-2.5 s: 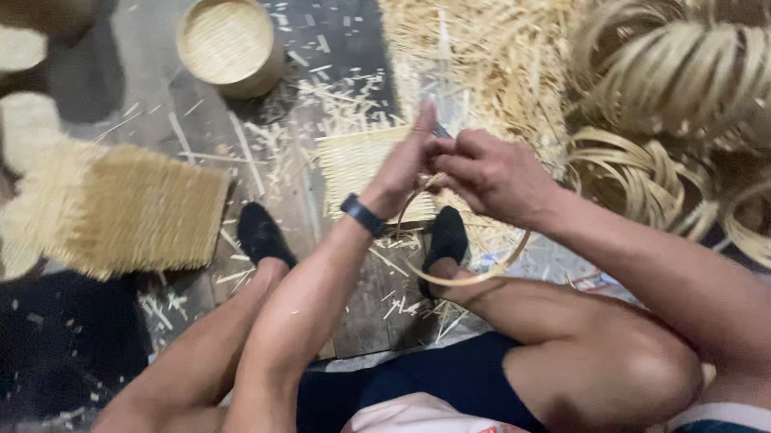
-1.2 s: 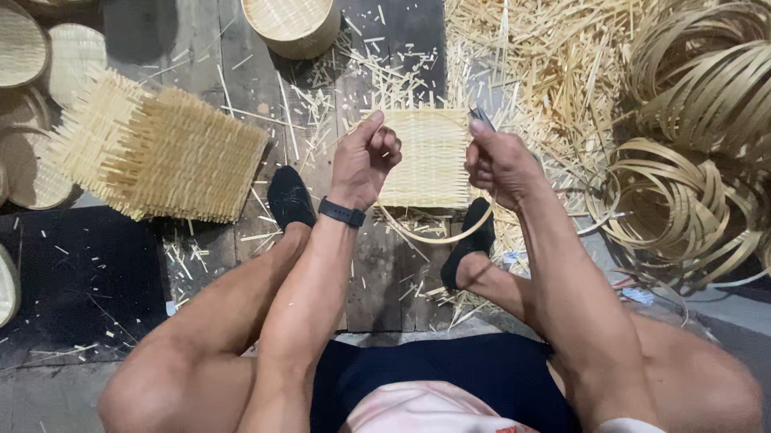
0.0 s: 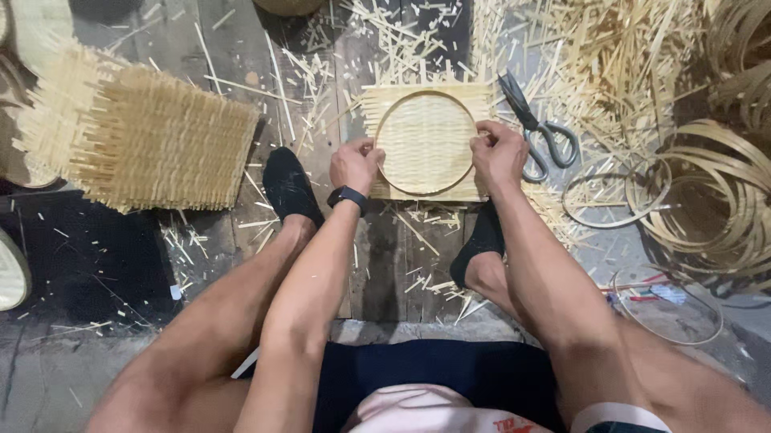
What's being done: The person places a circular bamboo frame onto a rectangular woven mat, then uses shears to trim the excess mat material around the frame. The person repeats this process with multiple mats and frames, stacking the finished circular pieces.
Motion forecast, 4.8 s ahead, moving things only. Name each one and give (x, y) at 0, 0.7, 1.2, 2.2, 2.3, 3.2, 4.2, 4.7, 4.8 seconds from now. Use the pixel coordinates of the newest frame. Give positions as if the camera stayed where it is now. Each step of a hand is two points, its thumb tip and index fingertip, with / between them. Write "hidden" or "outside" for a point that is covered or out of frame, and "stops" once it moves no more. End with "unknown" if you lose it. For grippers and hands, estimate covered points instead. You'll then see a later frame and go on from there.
bamboo hoop: (426, 142) (427, 143) (425, 150) (423, 143) (423, 138) (420, 137) (470, 117) hidden hidden
woven bamboo mat: (426, 142) (426, 142) (426, 142) (420, 102) (420, 94) (426, 101) (502, 127) hidden hidden
left hand: (379, 151)/(374, 142) (378, 154)/(369, 149) (378, 158)/(369, 155) (404, 102)/(402, 98) (402, 101)/(401, 99) (392, 101)/(372, 77) (449, 140)/(445, 117) (377, 187)/(385, 178) (367, 170)/(370, 161)
right hand: (479, 139)/(482, 127) (475, 136)/(477, 131) (472, 144)/(478, 137) (397, 191)/(394, 155) (395, 194)/(394, 158) (396, 71)/(395, 79) (620, 156)/(625, 151) (407, 185)/(409, 130) (402, 181)/(399, 134)

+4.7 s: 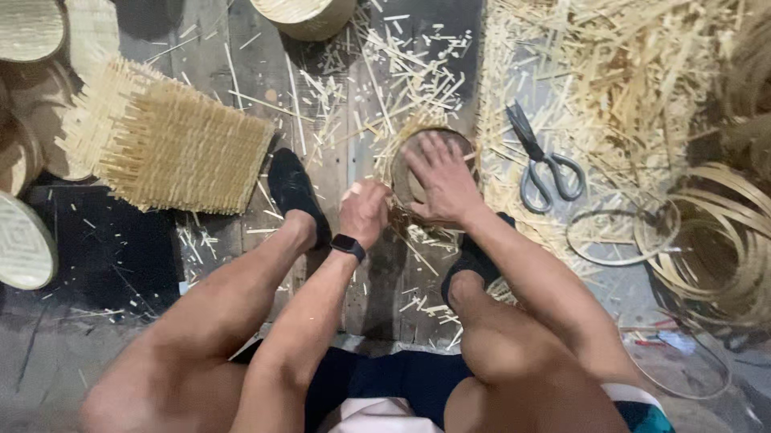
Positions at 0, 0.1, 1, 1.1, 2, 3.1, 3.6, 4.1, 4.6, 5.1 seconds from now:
bamboo hoop: hidden hidden hidden hidden (430, 164) (426, 173) (427, 177) (418, 177) stops
large metal shears: (538, 156) (538, 156) (531, 158) (534, 166) (494, 174) (484, 162) (475, 159) (468, 161) (471, 166) (478, 165)
round wooden mold with knob: (434, 168) (433, 167) (435, 164) (436, 164) (430, 164) (426, 174) (427, 178) (418, 178) stops
left hand: (379, 202)/(386, 193) (368, 185)/(371, 177) (451, 193)/(424, 145) (442, 202)/(430, 145) (445, 193)/(425, 144) (438, 200)/(419, 146) (429, 199)/(420, 150) (409, 200)/(426, 150) (430, 199)/(415, 153) (425, 205)/(415, 151)
right hand: (409, 201)/(412, 148) (405, 197)/(403, 151) (535, 193)/(558, 168) (538, 204)/(550, 187) (508, 194)/(522, 182) (493, 180)/(521, 165) (488, 179)/(510, 166) (490, 174)/(504, 169) (486, 180)/(504, 174) (490, 179)/(514, 174)

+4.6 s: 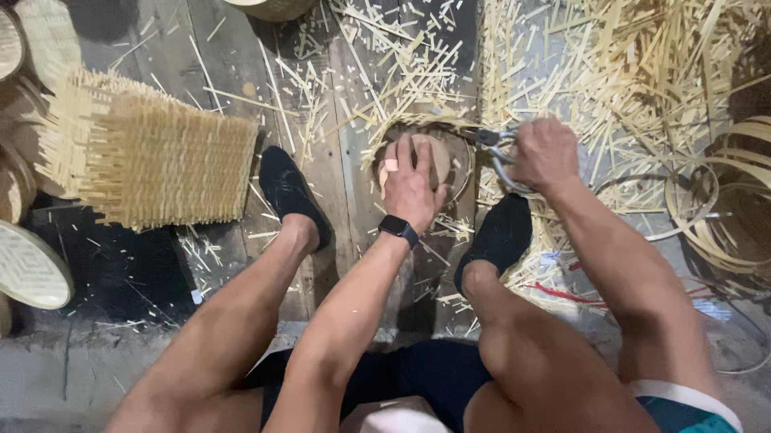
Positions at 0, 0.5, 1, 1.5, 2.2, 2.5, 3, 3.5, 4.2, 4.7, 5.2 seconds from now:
bamboo hoop: (423, 168) (423, 164) (424, 160) (427, 161) (432, 162) (434, 163) (442, 168) (436, 171) (446, 155) (436, 164) (431, 162)
large metal shears: (492, 140) (499, 139) (501, 136) (512, 139) (553, 116) (581, 101) stops
round wooden mold with knob: (423, 168) (423, 164) (424, 160) (427, 161) (433, 163) (434, 166) (441, 171) (436, 173) (445, 156) (446, 170) (489, 167)
left hand: (443, 188)/(423, 138) (437, 193)/(423, 136) (451, 191)/(418, 133) (435, 200)/(443, 140) (437, 206)/(450, 144) (430, 121)/(427, 113) (446, 124)/(441, 119) (394, 163)/(387, 166) (427, 201)/(431, 205) (406, 188)/(399, 183) (385, 136)/(389, 153)
right hand: (509, 154)/(531, 146) (514, 154)/(543, 144) (519, 149)/(542, 145) (525, 155)/(552, 153) (549, 134)/(573, 130) (522, 156)/(532, 163) (478, 155)/(483, 155) (481, 177)/(481, 182) (468, 187)/(474, 196) (447, 193)/(486, 138) (506, 172)/(512, 132)

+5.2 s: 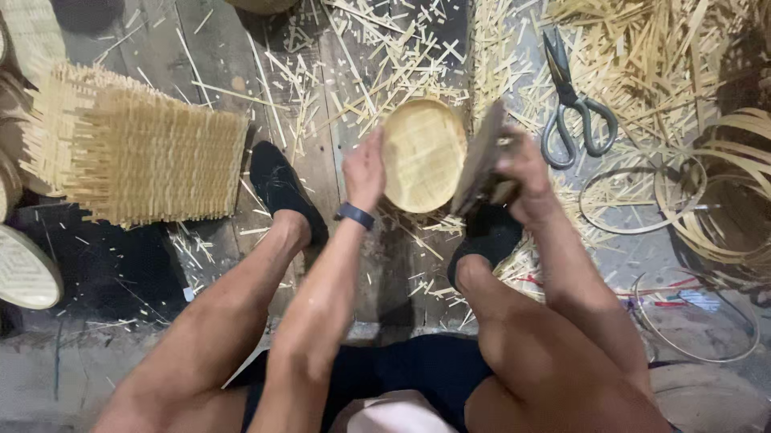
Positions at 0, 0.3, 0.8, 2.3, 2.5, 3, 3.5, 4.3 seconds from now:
bamboo hoop: (423, 156) (404, 147) (420, 70) outside stops
woven bamboo mat: (423, 156) (408, 147) (420, 69) outside stops
round wooden mold with knob: (481, 160) (566, 139) (563, 143) (430, 130) stops
woven bamboo mat: hidden hidden hidden (158, 164) (158, 164) (177, 153) (196, 126) (197, 109)
left hand: (376, 131)/(381, 149) (392, 135)/(371, 122) (392, 138)/(409, 118) (375, 125)/(370, 112) (283, 131)/(278, 130) (188, 186)/(183, 193) (202, 175)/(199, 185) (197, 149)/(191, 155)
right hand: (497, 164)/(502, 125) (529, 154)/(587, 111) (529, 156)/(584, 109) (461, 134)/(452, 128) (463, 153)/(461, 164) (480, 160)/(477, 163) stops

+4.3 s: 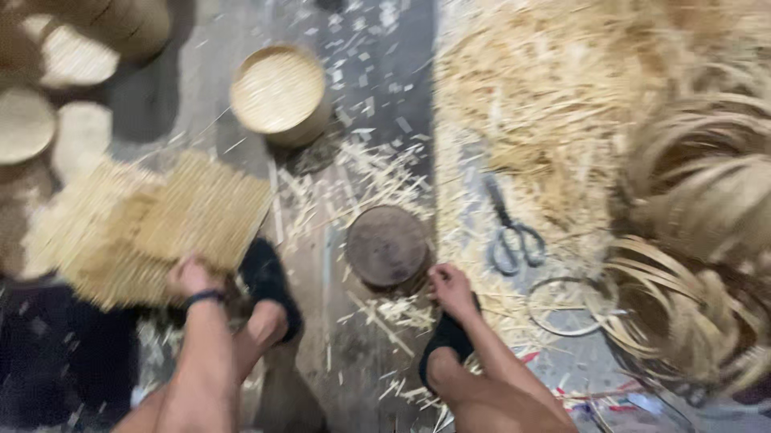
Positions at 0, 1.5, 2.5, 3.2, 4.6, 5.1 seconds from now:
woven bamboo mat: (205, 212) (380, 252) (372, 244) (403, 238) stops
bamboo hoop: (572, 306) (572, 306) (572, 306) (552, 324) (410, 279) (392, 246)
left hand: (189, 244)/(182, 249) (341, 251)/(335, 251) (338, 249)/(331, 243) (442, 246)/(439, 238) (371, 216)/(362, 242) (354, 236)/(349, 232)
right hand: (432, 273)/(430, 274) (414, 254)/(422, 245) (476, 254)/(482, 250) (581, 285)/(580, 282) (459, 227)/(475, 254) (436, 235)/(441, 232)

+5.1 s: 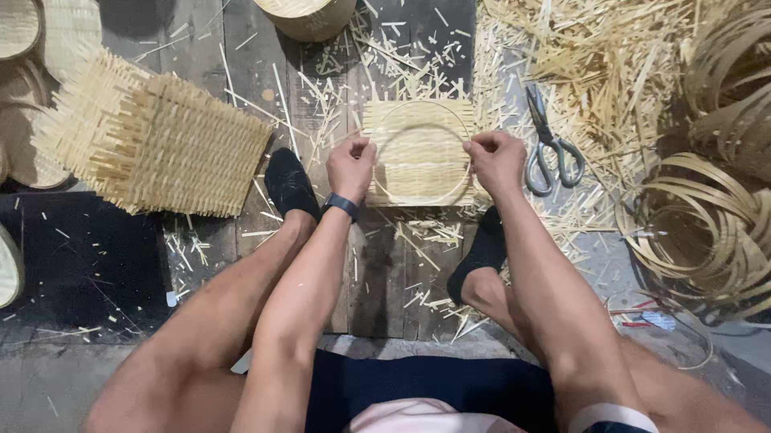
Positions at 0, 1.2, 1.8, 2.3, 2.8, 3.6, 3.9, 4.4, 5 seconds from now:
woven bamboo mat: (418, 153) (418, 153) (418, 153) (420, 133) (412, 163) (409, 172) (437, 142) hidden hidden
bamboo hoop: (420, 154) (417, 155) (416, 151) (414, 142) (411, 158) (409, 162) (438, 144) hidden hidden
left hand: (375, 144)/(368, 140) (372, 157)/(365, 151) (393, 115)/(389, 105) (400, 101)/(400, 100) (403, 115)/(397, 123) (372, 146)/(372, 153) (416, 136)/(405, 108) (392, 208)/(397, 200) (345, 161)/(344, 152)
right hand: (467, 144)/(473, 142) (463, 148)/(468, 143) (396, 206)/(403, 143) (390, 195)/(387, 153) (421, 103)/(430, 118) (382, 110)/(392, 114) (570, 114)/(580, 102) (429, 204)/(442, 151) (408, 185)/(407, 145)

